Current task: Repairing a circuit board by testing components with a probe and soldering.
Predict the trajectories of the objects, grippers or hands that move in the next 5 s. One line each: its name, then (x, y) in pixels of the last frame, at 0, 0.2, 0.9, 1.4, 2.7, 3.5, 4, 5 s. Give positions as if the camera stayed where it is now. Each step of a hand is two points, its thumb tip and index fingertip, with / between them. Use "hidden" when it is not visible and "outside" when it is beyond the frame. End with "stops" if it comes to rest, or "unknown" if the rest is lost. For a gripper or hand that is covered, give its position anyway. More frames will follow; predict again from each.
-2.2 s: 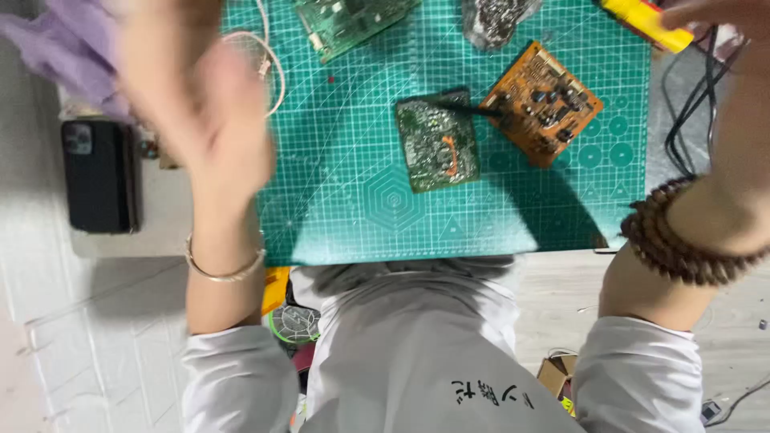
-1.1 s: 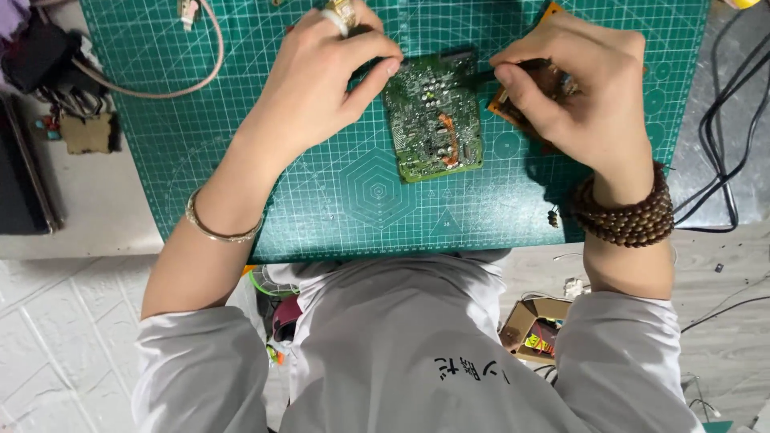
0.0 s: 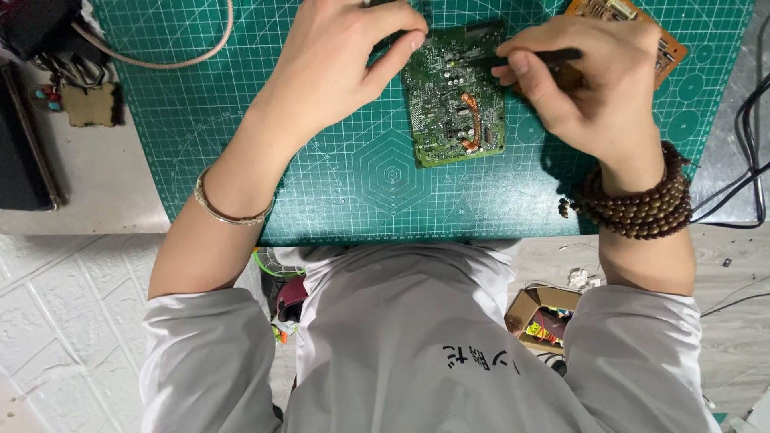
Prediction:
small green circuit board: (455, 94) (456, 96) (458, 92) (459, 93) (450, 109) stops
black tweezers: (520, 59) (514, 71) (522, 67) (523, 59) (528, 68) (511, 74) (512, 74) (520, 64)
left hand: (421, 35)/(413, 37) (419, 50)/(424, 29) (424, 77)/(436, 66) (423, 79)/(434, 63) (419, 113)/(415, 73) (433, 69)/(440, 48) (427, 82)/(438, 46) (424, 92)/(437, 42)
right hand: (507, 49)/(511, 53) (491, 70)/(495, 61) (498, 70)/(497, 60) (506, 52)/(513, 51) (513, 56)/(519, 66) (494, 77)/(498, 71) (491, 77)/(495, 72) (503, 59)/(510, 58)

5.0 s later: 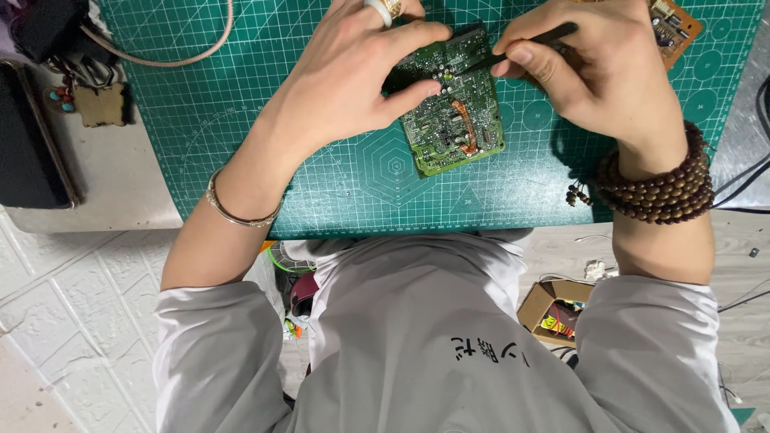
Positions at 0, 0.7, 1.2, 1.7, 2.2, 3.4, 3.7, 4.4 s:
small green circuit board: (449, 102) (444, 107) (438, 150) stops
black tweezers: (515, 53) (513, 52) (517, 42) (518, 36) (513, 48) (467, 196) (502, 164) (500, 162)
smartphone in dark case: (31, 137) (31, 137) (31, 137) outside (175, 97) (392, 65) (400, 73) (395, 62)
left hand: (426, 85)/(438, 33) (427, 54)/(436, 31) outside (37, 124)/outside (129, 144)/(148, 28) (336, 82)/outside (343, 88)/(396, 8) (335, 79)/(402, 0)
right hand: (505, 48)/(512, 47) (504, 48)/(507, 49) (513, 38)/(513, 41) (514, 33)/(509, 32) (502, 51)/(491, 52) (443, 185)/(401, 171) (468, 138)/(445, 89) (466, 125)/(439, 81)

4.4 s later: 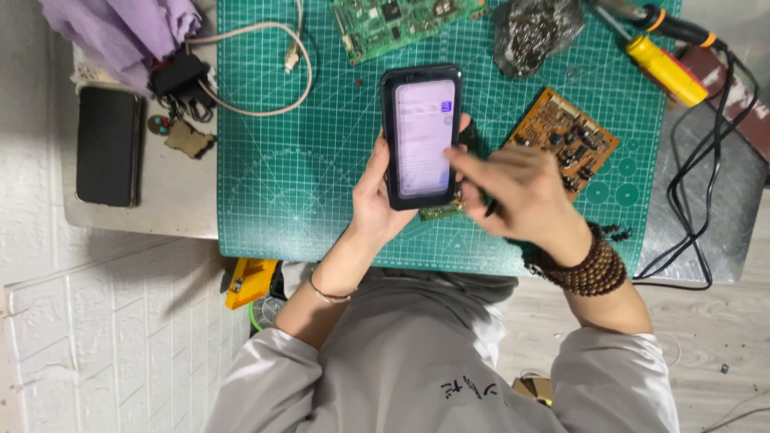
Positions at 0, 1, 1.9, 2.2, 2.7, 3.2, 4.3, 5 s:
black tweezers: (491, 207) (491, 201) (534, 166) hidden hidden hidden (522, 126) (518, 136)
smartphone in dark case: (421, 137) (428, 137) (431, 139) (433, 141) (429, 142) (424, 140) (105, 127) (118, 135)
left hand: (382, 141)/(429, 102) (391, 144)/(422, 110) (386, 140)/(432, 103) (387, 141)/(436, 104) (381, 139)/(439, 109) (371, 139)/(432, 105) (137, 147)/(106, 105) (135, 139)/(82, 100)
right hand: (467, 181)/(450, 149) (474, 172)/(455, 149) (527, 149)/(512, 113) (532, 143)/(516, 108) (525, 136)/(511, 102) (523, 129)/(511, 90) (518, 113)/(507, 90) (490, 137)/(492, 138)

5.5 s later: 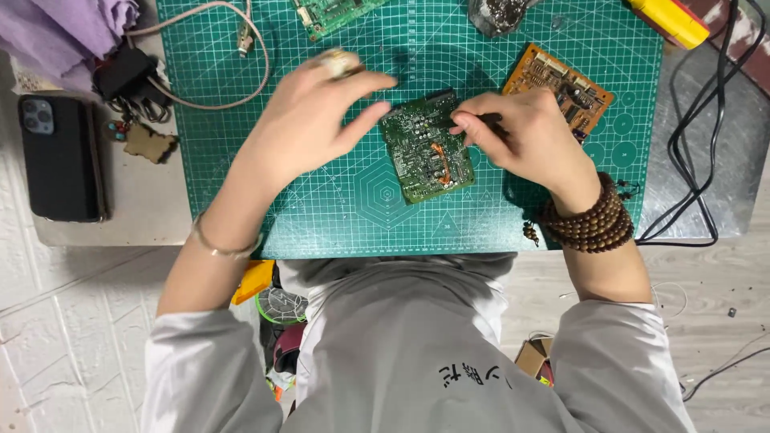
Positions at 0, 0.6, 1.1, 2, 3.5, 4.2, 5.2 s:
black tweezers: (484, 119) hidden hidden hidden (473, 123) stops
left hand: (381, 103)/(387, 82) (404, 116)/(406, 103) (413, 126)/(410, 101) (410, 125)/(415, 100) (420, 137)/(420, 127) (417, 136)/(409, 135) (417, 127)/(415, 129)
right hand: (457, 121)/(460, 121) (447, 135)/(454, 130) (451, 132)/(460, 129) (453, 131)/(462, 128) (458, 118)/(465, 121) stops

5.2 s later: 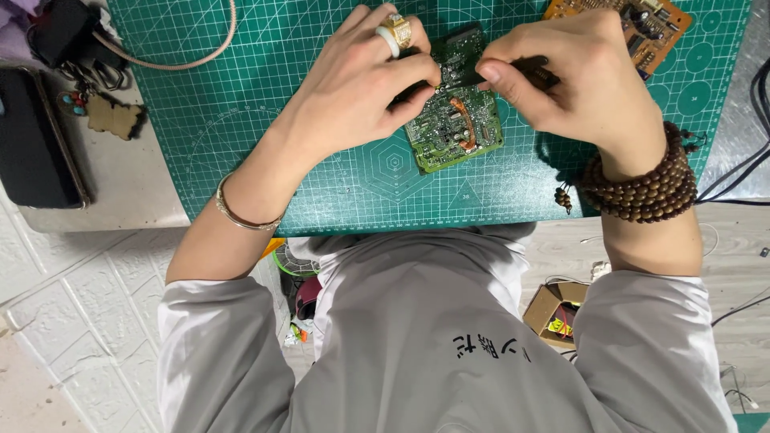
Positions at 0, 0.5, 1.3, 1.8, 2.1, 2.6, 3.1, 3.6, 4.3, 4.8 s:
left hand: (425, 80)/(422, 83) (427, 81)/(425, 75) (420, 66)/(415, 63) (419, 67)/(416, 66) (421, 67)/(414, 65) (418, 82)/(421, 81) (420, 84)/(419, 76) (417, 80)/(416, 78) (418, 75)/(420, 71) (416, 78)/(425, 68)
right hand: (483, 69)/(491, 71) (478, 71)/(485, 66) (482, 70)/(492, 63) (482, 83)/(484, 71) (484, 76)/(493, 68) (475, 82)/(480, 74) (483, 74)/(489, 66) (488, 76)/(493, 62) (487, 85)/(489, 70) (477, 81)/(481, 67)

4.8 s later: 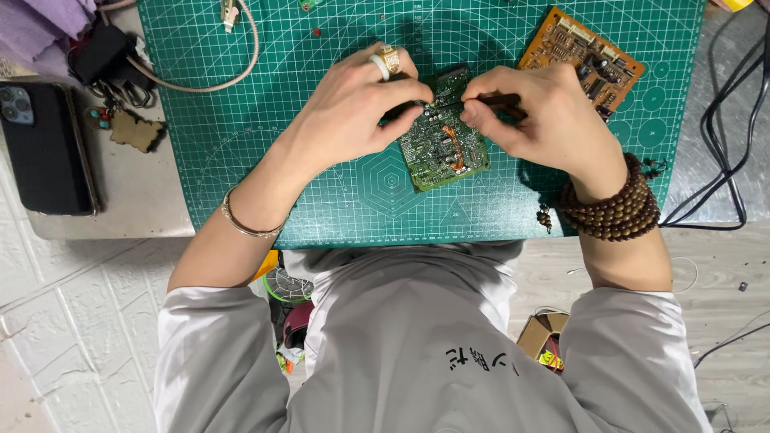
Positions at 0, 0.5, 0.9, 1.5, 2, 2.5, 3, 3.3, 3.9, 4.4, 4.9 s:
small green circuit board: (438, 129) (440, 132) (439, 132) (448, 141) (448, 141) (448, 141) (448, 141) (451, 141) (443, 147) stops
black tweezers: (479, 101) (469, 105) (461, 106) (459, 107) (451, 114) (343, 54) (402, 100) (429, 91) hidden hidden hidden
black and orange soldering iron: hidden hidden hidden hidden hidden (619, 26) (608, 46) (606, 51) (601, 70) (608, 54) (601, 49)
left hand: (414, 108)/(422, 99) (414, 103)/(427, 95) (404, 91)/(424, 88) (422, 137)/(420, 114) (414, 121)/(408, 118) (370, 44)/(370, 53) (412, 94)/(437, 67) (403, 103)/(433, 76) (386, 106)/(424, 81) (393, 99)/(412, 84) (402, 108)/(422, 96)
right hand: (467, 111)/(471, 99) (474, 103)/(476, 82) outside/(622, 20) outside outside (623, 14)/outside (594, 38)/(607, 23) (599, 45)/(657, 13) (604, 60)/(654, 24) (603, 37)/outside (582, 32)/(579, 37)

